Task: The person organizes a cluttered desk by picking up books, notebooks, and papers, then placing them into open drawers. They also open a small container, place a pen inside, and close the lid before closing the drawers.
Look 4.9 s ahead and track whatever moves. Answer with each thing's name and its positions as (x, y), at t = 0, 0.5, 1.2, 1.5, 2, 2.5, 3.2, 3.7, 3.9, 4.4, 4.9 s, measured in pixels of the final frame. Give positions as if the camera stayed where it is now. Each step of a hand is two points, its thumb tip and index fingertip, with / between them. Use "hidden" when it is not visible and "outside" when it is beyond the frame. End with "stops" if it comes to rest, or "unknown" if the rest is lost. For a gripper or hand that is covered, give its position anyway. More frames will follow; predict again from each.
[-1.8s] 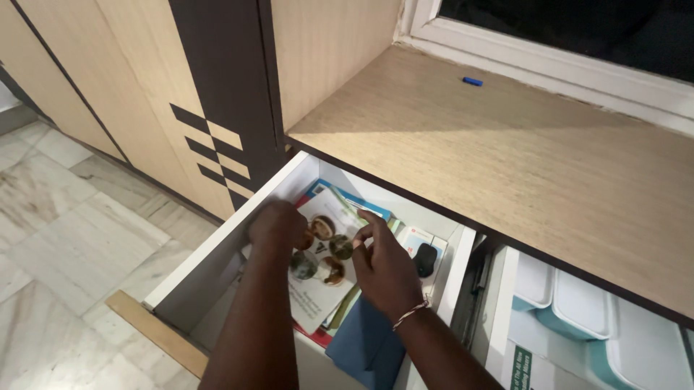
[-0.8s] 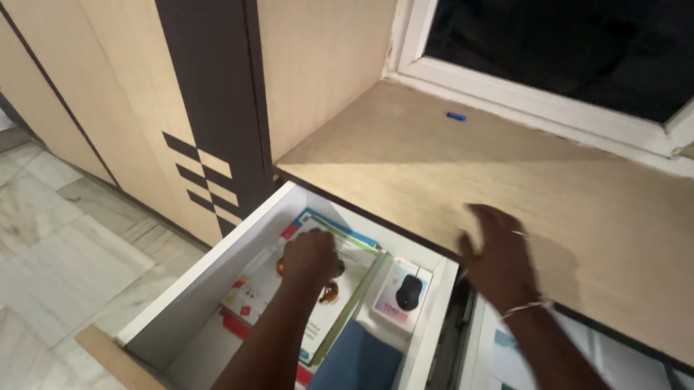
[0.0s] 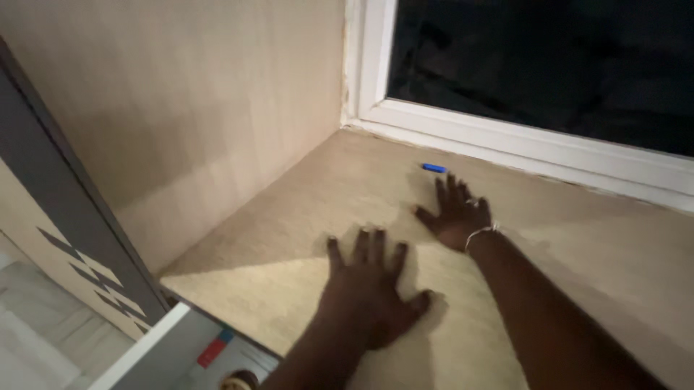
blue pen cap: (434, 168) (434, 168) (422, 224) (452, 295) outside outside outside outside outside outside outside
left hand: (434, 297)/(401, 240) (425, 247)/(400, 205) (404, 243)/(381, 205) (415, 291)/(389, 242) outside/(514, 388) outside outside outside outside outside outside
right hand: (416, 208)/(439, 175) (418, 180)/(426, 156) (429, 225)/(426, 219) (455, 293)/(450, 286) outside outside outside outside outside outside outside

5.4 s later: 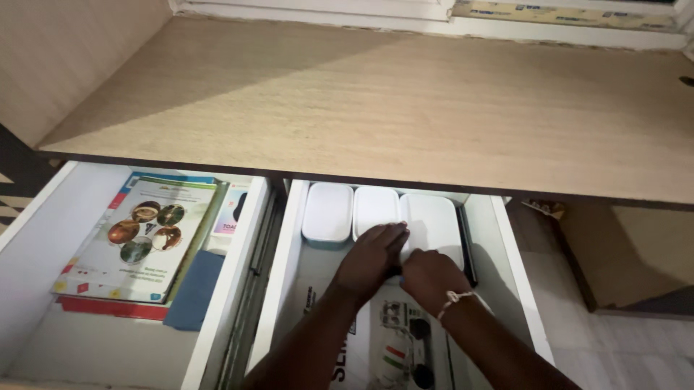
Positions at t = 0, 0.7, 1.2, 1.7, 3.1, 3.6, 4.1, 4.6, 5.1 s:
blue pen cap: (400, 281) (403, 273) (404, 267) (462, 242) hidden hidden (423, 214) (445, 224) (463, 211)
large white container lid: (432, 231) (434, 232) (435, 232) (452, 213) (351, 309) stops
bunch of yellow-capped pens: hidden hidden hidden (415, 225) (415, 225) (415, 225) (416, 232) (426, 248) (443, 271)
left hand: (399, 265)/(405, 234) (396, 258)/(407, 233) (405, 269)/(408, 229) (414, 270)/(406, 219) (409, 267)/(409, 263) (412, 270)/(406, 268) (412, 263)/(404, 261) (423, 254)/(409, 221) (435, 272)/(432, 251)
right hand: (411, 281)/(420, 279) (412, 277)/(413, 271) (417, 265)/(421, 261) (459, 246)/(482, 236) (440, 239)/(436, 231) (423, 220)/(407, 194) (430, 223)/(411, 202) (434, 232)/(415, 216) (440, 212)/(429, 217)

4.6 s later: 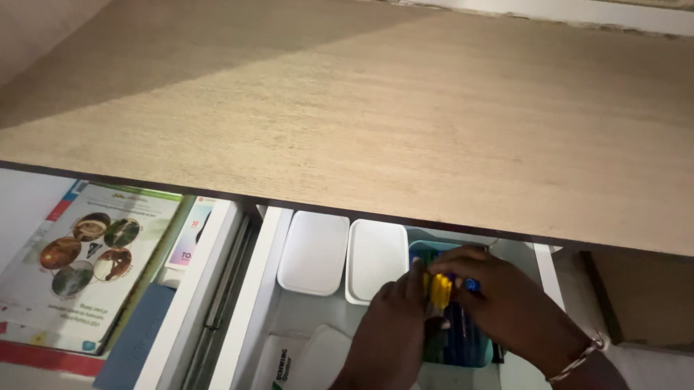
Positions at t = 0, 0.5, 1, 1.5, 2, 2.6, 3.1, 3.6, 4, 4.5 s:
blue pen cap: (472, 285) (496, 266) (437, 261) (443, 251) (478, 254) (524, 245) (524, 264) (497, 263) (497, 261) (467, 275)
bunch of yellow-capped pens: (438, 295) (459, 326) (451, 318) (452, 314) (437, 304) (450, 320) (452, 319) (459, 323) (460, 324) (457, 315)
left hand: (438, 324)/(420, 272) (453, 350)/(449, 315) (439, 337)/(447, 307) (450, 330)/(444, 319) (450, 324)/(433, 320) (465, 344)/(448, 326) (465, 354)/(455, 325) (463, 357)/(457, 329) (467, 357)/(457, 336) (459, 353)/(448, 335)
right hand: (456, 295)/(430, 267) (464, 264)/(447, 266) (434, 271)/(422, 244) (427, 254)/(431, 246) (445, 252)/(453, 263) (491, 238)/(483, 241) (560, 239)/(513, 228) (475, 260)/(463, 233) (476, 260)/(461, 238) (453, 288)/(471, 263)

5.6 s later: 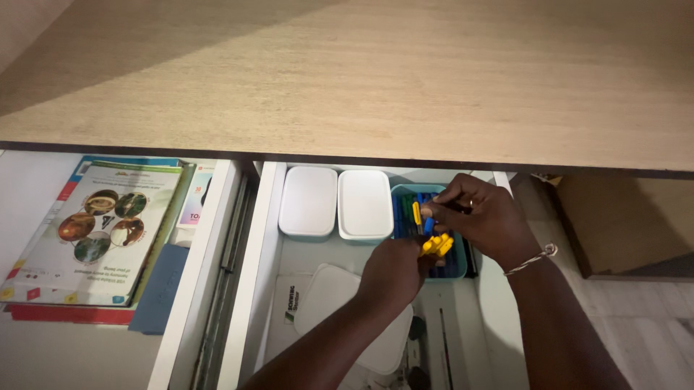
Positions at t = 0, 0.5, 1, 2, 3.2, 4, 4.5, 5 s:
blue pen cap: (429, 224) (428, 198) (417, 203) hidden hidden hidden hidden hidden
bunch of yellow-capped pens: (437, 246) (430, 249) (425, 239) (413, 228) (405, 227) (417, 220) (398, 216) (403, 214)
blue pen: (428, 234) (425, 221) (419, 218) hidden hidden hidden hidden hidden
left hand: (434, 264)/(427, 253) (429, 266)/(420, 259) (409, 260)/(416, 246) (423, 245)/(407, 246) (407, 247)/(405, 253) (394, 242)/(402, 236) (398, 261)/(402, 253) (400, 261)/(401, 253)
right hand: (430, 210)/(439, 208) (427, 180)/(438, 176) (411, 190)/(424, 185) (427, 235)/(407, 209) (398, 237)/(393, 222) (409, 210)/(419, 205) (411, 213)/(415, 197) (431, 208)/(426, 199)

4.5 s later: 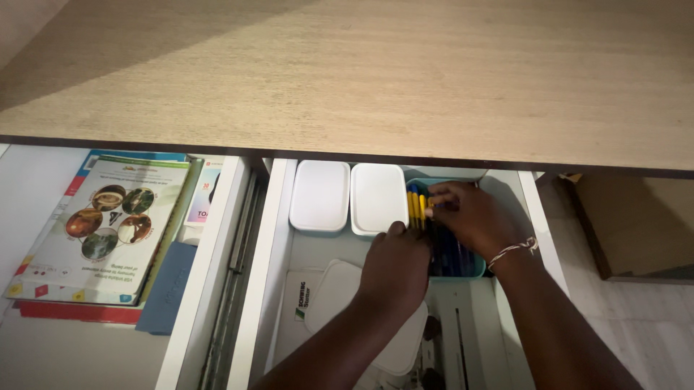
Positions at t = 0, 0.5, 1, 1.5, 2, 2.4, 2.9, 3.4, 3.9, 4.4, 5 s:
large white container lid: (364, 317) (364, 317) (364, 317) (364, 317) (364, 317) (364, 317) (364, 317) (367, 332) (374, 336) (377, 341) (400, 355)
left hand: (414, 263)/(418, 254) (416, 262)/(417, 254) (422, 265)/(423, 244) (416, 266)/(415, 248) (414, 250)/(417, 238) (386, 229)/(401, 205) (372, 201)/(383, 197) (371, 192)/(381, 197) (367, 191)/(383, 193) (372, 194)/(386, 196) (376, 193)/(388, 197)
right hand: (428, 213)/(432, 195) (450, 207)/(444, 198) (453, 228)/(455, 220) (456, 215)/(442, 192) (460, 216)/(446, 187) (457, 212)/(445, 192) (381, 285)/(379, 275) (357, 286)/(364, 280) (376, 286)/(374, 280) (368, 315)/(372, 273) (378, 346)/(377, 310)

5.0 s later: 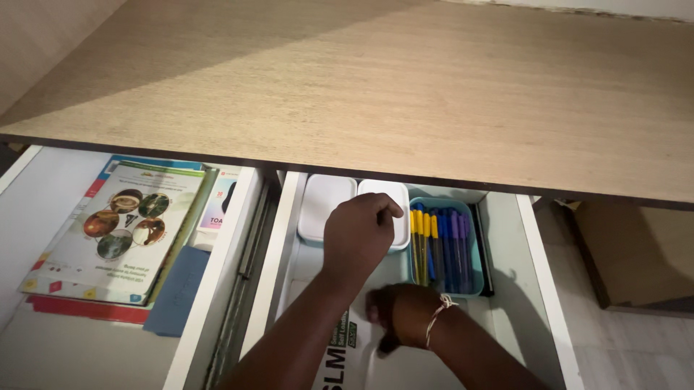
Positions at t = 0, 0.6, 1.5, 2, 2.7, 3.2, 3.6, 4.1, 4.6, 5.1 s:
large white container lid: (403, 363) (402, 367) (447, 239) (446, 240) (440, 236) (439, 237) (440, 235) (445, 238) (444, 235) (439, 225)
left hand: (386, 207)/(397, 211) (386, 210)/(398, 214) (446, 304)/(441, 258) (428, 295)/(436, 261) (433, 274)/(438, 249) (424, 291)/(427, 271) (429, 289)/(437, 260) (431, 290)/(440, 257) (434, 292)/(442, 262) (425, 286)/(433, 245)
right hand: (381, 356)/(381, 321) (390, 362)/(391, 342) (461, 218)/(481, 191) (460, 228)/(466, 206) (432, 240)/(449, 202) (432, 231)/(448, 202) (439, 225)/(449, 203) (413, 242)/(418, 206) (409, 235)/(418, 206) (434, 248)/(438, 224)

